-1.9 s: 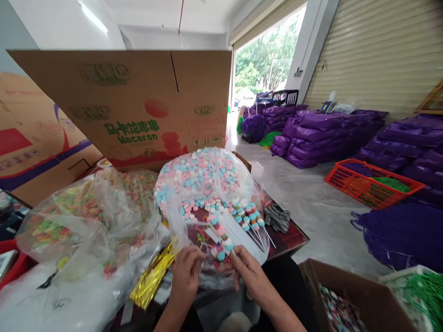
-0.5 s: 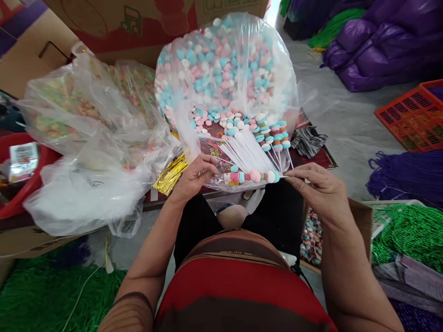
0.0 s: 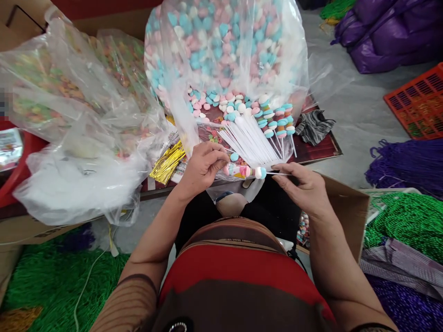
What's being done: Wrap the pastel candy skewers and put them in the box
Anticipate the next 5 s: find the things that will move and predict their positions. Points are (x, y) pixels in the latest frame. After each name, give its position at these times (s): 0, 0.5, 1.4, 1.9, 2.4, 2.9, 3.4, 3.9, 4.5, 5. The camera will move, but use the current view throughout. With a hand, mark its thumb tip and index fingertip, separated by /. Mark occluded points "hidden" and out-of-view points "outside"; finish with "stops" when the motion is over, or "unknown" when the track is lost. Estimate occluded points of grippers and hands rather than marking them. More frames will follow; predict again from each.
pastel candy skewer: (244, 172) (244, 162) (231, 152) (236, 137) (224, 140) (221, 137) (237, 148) (266, 160) (231, 150) (141, 137)
clear printed candy wrapper: (228, 169) (220, 162) (222, 142) (235, 137) (224, 140) (221, 138) (237, 148) (266, 160) (231, 150) (141, 137)
left hand: (227, 160)/(228, 164) (201, 150)/(230, 147) (234, 146)/(239, 140) (254, 159)/(253, 164) (250, 161)/(241, 173) (224, 145)/(238, 134) (252, 177)/(257, 187) (258, 176)/(252, 179) (217, 164)/(215, 172) (153, 148)/(163, 159)
right hand: (276, 174)/(273, 171) (269, 173)/(266, 172) (255, 174)/(249, 173) (251, 171)/(246, 180) (251, 170)/(249, 156) (247, 176)/(240, 164) (269, 173)/(261, 165) (257, 160)/(265, 158) (229, 148)/(230, 138) (212, 163)/(206, 159)

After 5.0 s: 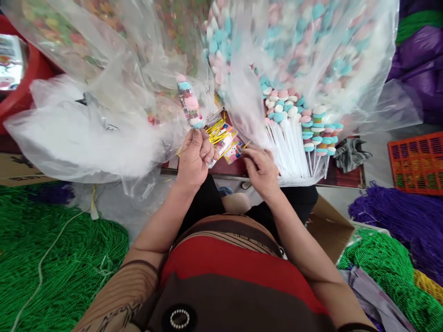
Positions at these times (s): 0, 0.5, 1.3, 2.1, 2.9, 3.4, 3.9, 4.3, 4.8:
pastel candy skewer: (190, 103) (204, 117) (199, 122) (205, 119) (237, 124) (256, 127) (269, 132) (289, 147) (284, 135)
clear printed candy wrapper: (190, 103) (204, 117) (199, 122) (205, 119) (237, 123) (256, 126) (270, 131) (289, 147) (284, 135)
gold twist tie: hidden hidden hidden hidden (239, 146) (247, 151) (259, 154) (264, 166) (270, 155)
left hand: (196, 121)/(204, 137) (207, 129)/(210, 144) stops
right hand: (245, 157)/(238, 152) (246, 145)/(244, 147) (245, 133)/(241, 137) (243, 138)/(238, 140) (241, 149)/(240, 150) (251, 155)/(250, 149) (264, 158)/(258, 158) (271, 162)/(263, 158) (275, 153)/(267, 156)

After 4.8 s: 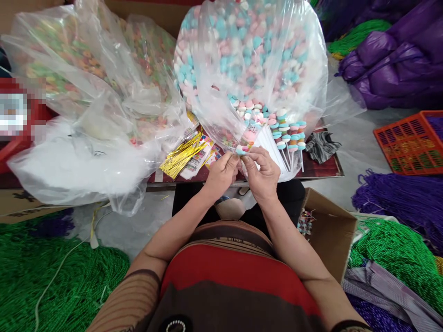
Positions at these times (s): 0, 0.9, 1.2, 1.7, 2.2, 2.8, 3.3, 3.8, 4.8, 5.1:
pastel candy skewer: (247, 139) (254, 156) (237, 187) (256, 211) (325, 236) hidden hidden hidden hidden hidden
clear printed candy wrapper: (247, 139) (255, 154) (237, 187) (256, 211) (325, 236) hidden hidden hidden hidden hidden
gold twist tie: (239, 158) (259, 143) (244, 161) (256, 183) (333, 215) hidden hidden hidden hidden hidden
pastel candy skewer: (302, 136) (302, 136) (302, 136) (302, 136) (302, 136) (303, 134) (337, 125) (237, 131) (268, 140) (267, 140)
clear printed candy wrapper: hidden hidden hidden hidden (211, 156) (211, 156) (211, 156) (209, 155) (242, 162) (241, 161)
left hand: (242, 151)/(237, 165) (244, 160)/(252, 190) (215, 131)/(240, 173) (253, 203)/(264, 204) (269, 203)/(283, 197) (211, 159)/(216, 157) (204, 152)/(200, 150) (203, 147)/(206, 150) (241, 161)/(230, 169) (237, 158)/(225, 168)
right hand: (243, 155)/(239, 160) (263, 148)/(256, 153) (246, 162)/(243, 167) (255, 182)/(257, 185) (329, 210)/(328, 209) (299, 153)/(297, 151) (314, 150)/(318, 156) (237, 155)/(243, 160) (259, 158)/(254, 166) (263, 157)/(255, 169)

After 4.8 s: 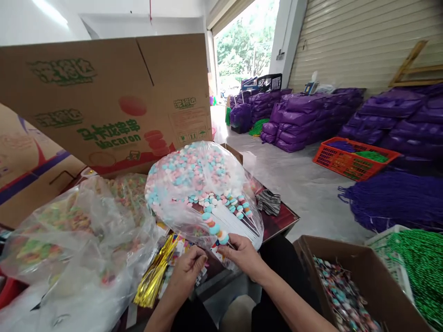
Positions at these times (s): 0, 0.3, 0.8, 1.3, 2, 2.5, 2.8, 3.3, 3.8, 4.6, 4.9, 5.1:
pastel candy skewer: (215, 229) (218, 228) (207, 229) (201, 236) (209, 226) (202, 228) (205, 231) (198, 234) (194, 231) (187, 269) (195, 267) (200, 265)
clear printed candy wrapper: (210, 254) (211, 251) (207, 257) (204, 258) (199, 258) (201, 256) (186, 254) (198, 255) (200, 257) (184, 258) (188, 257) (189, 257)
left hand: (207, 253)/(205, 265) (206, 250)/(203, 264) (207, 256)/(206, 269) (205, 257)/(202, 270) (197, 251)/(197, 267) (195, 253)/(196, 268) (176, 253)/(184, 266) (195, 258)/(197, 262) (190, 256)/(193, 272) (173, 253)/(179, 269) (173, 256)/(181, 267) (174, 257)/(181, 270)
right hand: (216, 246)/(222, 251) (219, 244)/(226, 254) (210, 252)/(211, 253) (207, 254)/(208, 254) (209, 244)/(210, 249) (206, 244)/(206, 236) (224, 245)/(224, 243) (207, 247)/(219, 253) (208, 248)/(211, 245) (230, 266)/(228, 279) (241, 262)/(236, 265) (246, 259)/(242, 259)

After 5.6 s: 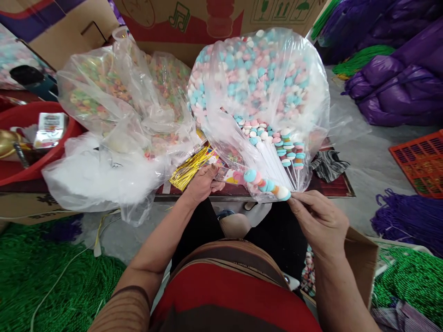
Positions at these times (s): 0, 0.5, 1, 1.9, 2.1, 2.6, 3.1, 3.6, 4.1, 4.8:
pastel candy skewer: (267, 184) (273, 186) (266, 188) (262, 183) (264, 182) (264, 178) (266, 179) (258, 162) (251, 162) (239, 165)
clear printed candy wrapper: (227, 172) (230, 172) (231, 175) (230, 170) (249, 169) (259, 158) (259, 168) (257, 160) (251, 161) (237, 165)
left hand: (217, 164)/(218, 176) (218, 162)/(218, 176) (223, 165)/(219, 180) (204, 146)/(239, 161) (216, 176)/(248, 161) (273, 179)/(267, 177) (290, 179)/(281, 184) (278, 184)/(270, 183) (265, 187)/(254, 193) (263, 181)/(258, 192)
right hand: (289, 197)/(284, 196) (297, 198)/(293, 194) (292, 200)/(287, 197) (279, 201)/(276, 202) (280, 202)/(277, 201) (274, 199)/(268, 197) (276, 197)/(266, 202) (269, 194)/(267, 184) (269, 194)/(253, 187) (268, 199)/(258, 197)

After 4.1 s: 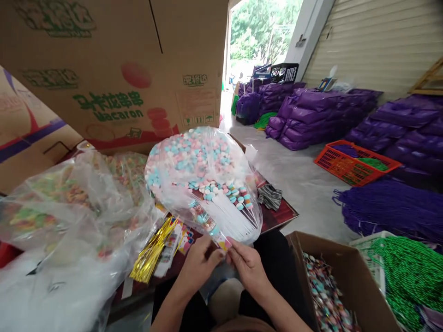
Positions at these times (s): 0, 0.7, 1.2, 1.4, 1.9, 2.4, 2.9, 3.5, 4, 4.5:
pastel candy skewer: (206, 222) (193, 232) (242, 233) (237, 240) (189, 226) (144, 230) (148, 230) (147, 227) (154, 217) (164, 214)
clear printed candy wrapper: (206, 221) (193, 232) (242, 233) (237, 240) (189, 226) (143, 229) (147, 229) (146, 226) (153, 216) (164, 213)
gold twist tie: hidden hidden hidden hidden hidden hidden (181, 214) (180, 204) (165, 218) (170, 229)
left hand: (222, 243)/(219, 252) (214, 239)/(218, 250) (239, 250)/(232, 252) (233, 263)/(237, 279) (183, 245)/(185, 255) (145, 238)/(151, 250) (148, 240)/(155, 252) (147, 237)/(154, 249) (158, 229)/(161, 239) (164, 226)/(170, 236)
right hand: (228, 248)/(216, 245) (227, 255)/(223, 254) (230, 238)/(234, 231) (230, 255)/(228, 237) (189, 238)/(190, 226) (179, 222)/(177, 224) (182, 217)/(180, 221) (183, 210)/(180, 211) (172, 217)/(171, 220) (175, 230)/(176, 236)

